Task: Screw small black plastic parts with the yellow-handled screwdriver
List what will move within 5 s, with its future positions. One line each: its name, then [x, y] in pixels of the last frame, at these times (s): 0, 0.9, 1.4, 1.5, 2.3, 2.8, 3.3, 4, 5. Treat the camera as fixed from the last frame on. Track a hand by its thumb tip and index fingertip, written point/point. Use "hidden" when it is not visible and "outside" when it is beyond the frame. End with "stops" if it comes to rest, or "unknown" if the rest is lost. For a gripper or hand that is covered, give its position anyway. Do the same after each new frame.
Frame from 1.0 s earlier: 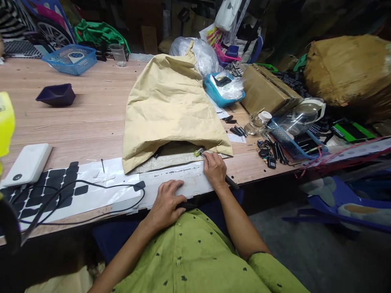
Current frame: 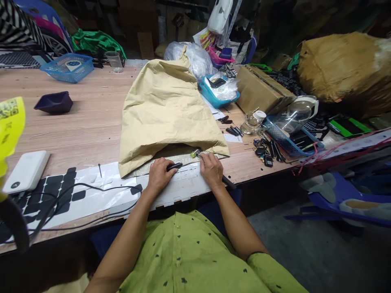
yellow-tipped tool with black handle: [199, 153] [188, 165] [196, 154] [200, 152] [198, 153] [198, 153] [196, 153] [198, 153] [194, 158]
left hand: [174, 168]/[174, 166] [176, 168]/[177, 165] [176, 168]/[177, 166] [176, 169]/[177, 167] [178, 212]/[178, 210] [179, 162]/[178, 162] [181, 152]/[184, 149] [180, 177]/[182, 171] [180, 173]/[182, 171]
right hand: [202, 159]/[198, 154] [190, 169]/[184, 165] [199, 158]/[194, 154] [203, 156]/[198, 152] [201, 156]/[198, 152] [201, 157]/[198, 153] [200, 157]/[197, 153] [201, 157]/[197, 153] [197, 162]/[191, 158]

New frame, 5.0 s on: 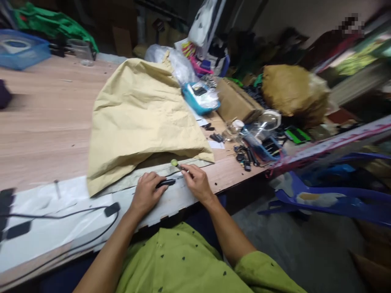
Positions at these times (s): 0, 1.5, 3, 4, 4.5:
yellow-tipped tool with black handle: [180, 167] [186, 166] [187, 162] [186, 162] [180, 172]
left hand: [164, 184]/[166, 181] [164, 182]/[167, 180] [144, 155]/[145, 154] [158, 176]/[159, 172] [159, 176]/[161, 173]
right hand: [183, 171]/[176, 166] [191, 170]/[184, 167] [191, 166]/[185, 163] [191, 166]/[186, 163] [182, 176]/[176, 172]

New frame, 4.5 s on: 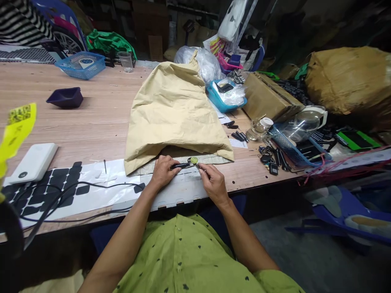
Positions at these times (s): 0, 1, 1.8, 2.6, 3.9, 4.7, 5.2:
yellow-tipped tool with black handle: [199, 165] [202, 158] [204, 158] [202, 157] [189, 168] [200, 156] [200, 156]
small black plastic part: hidden hidden hidden [167, 159] [178, 167] [183, 177] [180, 204]
left hand: [179, 167]/[180, 165] [180, 168]/[182, 165] [185, 203]/[185, 199] [167, 161]/[166, 161] [180, 168]/[182, 166] [182, 179]/[183, 176] [182, 209]/[182, 211]
right hand: [200, 169]/[194, 165] [207, 163]/[202, 159] [208, 164]/[204, 159] [206, 163]/[202, 158] [192, 172]/[185, 168] [204, 161]/[200, 156] [205, 160]/[200, 156]

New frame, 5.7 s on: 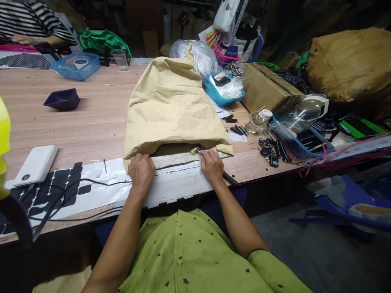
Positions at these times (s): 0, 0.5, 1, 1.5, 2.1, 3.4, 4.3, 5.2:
yellow-tipped tool with black handle: [199, 151] [198, 151] [198, 150] [198, 151] [198, 151] [191, 167] [203, 152] [203, 152]
small black plastic part: hidden hidden hidden [179, 154] [178, 155] [180, 166] [189, 205] hidden
left hand: [148, 158]/[150, 159] [153, 147]/[149, 148] [167, 155]/[168, 148] [167, 162]/[174, 150] [176, 159]/[177, 155] [182, 167]/[183, 165] [185, 203]/[187, 201] [181, 161]/[180, 159]
right hand: [203, 156]/[199, 152] [202, 156]/[198, 152] [202, 156]/[198, 152] [202, 156]/[198, 152] [201, 156]/[197, 152] [194, 171]/[187, 167] [208, 158]/[203, 153] [205, 157]/[202, 153]

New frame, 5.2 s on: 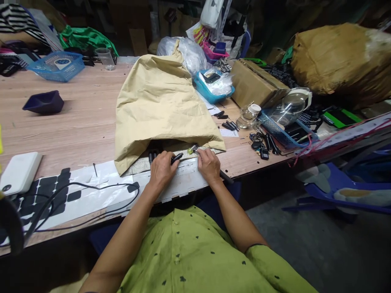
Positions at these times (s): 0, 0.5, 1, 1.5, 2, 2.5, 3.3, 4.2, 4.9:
yellow-tipped tool with black handle: [196, 150] [194, 158] [189, 164] [189, 161] [193, 151] [193, 151] [193, 151] [188, 164] [192, 150]
small black plastic part: [177, 158] [176, 167] [176, 167] [178, 167] [183, 193] hidden hidden hidden hidden
small black plastic part: [151, 157] [151, 157] [151, 157] [151, 157] [151, 157] [151, 157] [175, 165] stops
left hand: [175, 160]/[174, 158] [175, 168]/[176, 165] [175, 169]/[177, 165] [176, 169]/[178, 166] [185, 195]/[185, 191] [179, 189]/[179, 187] [174, 167]/[176, 164] stops
right hand: [199, 155]/[195, 151] [197, 162]/[191, 158] [192, 168]/[185, 164] [192, 163]/[185, 159] [198, 156]/[194, 152] [198, 156]/[193, 152] [197, 156]/[192, 151] [192, 167]/[186, 163] [196, 155]/[190, 150]

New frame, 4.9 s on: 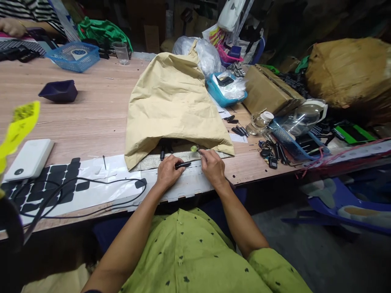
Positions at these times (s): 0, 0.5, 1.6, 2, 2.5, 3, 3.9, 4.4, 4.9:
yellow-tipped tool with black handle: [199, 151] [198, 150] [195, 150] [197, 149] [196, 162] [186, 164] [200, 148] stops
small black plastic part: [183, 165] [188, 197] hidden hidden hidden hidden hidden hidden hidden
small black plastic part: [162, 154] [162, 154] [162, 159] [181, 163] [182, 164] [176, 164] [192, 201] hidden hidden
left hand: [182, 167]/[184, 164] [184, 198]/[187, 194] [161, 162]/[160, 161] [177, 166]/[177, 163] [179, 167]/[180, 164] [180, 167]/[180, 164] [187, 202]/[189, 198] [166, 150]/[175, 143] [171, 155]/[173, 151]
right hand: [203, 156]/[197, 151] [202, 156]/[198, 151] [199, 155]/[196, 151] [200, 154]/[196, 150] [198, 167]/[191, 161] [191, 169]/[184, 163] [203, 153]/[199, 149] stops

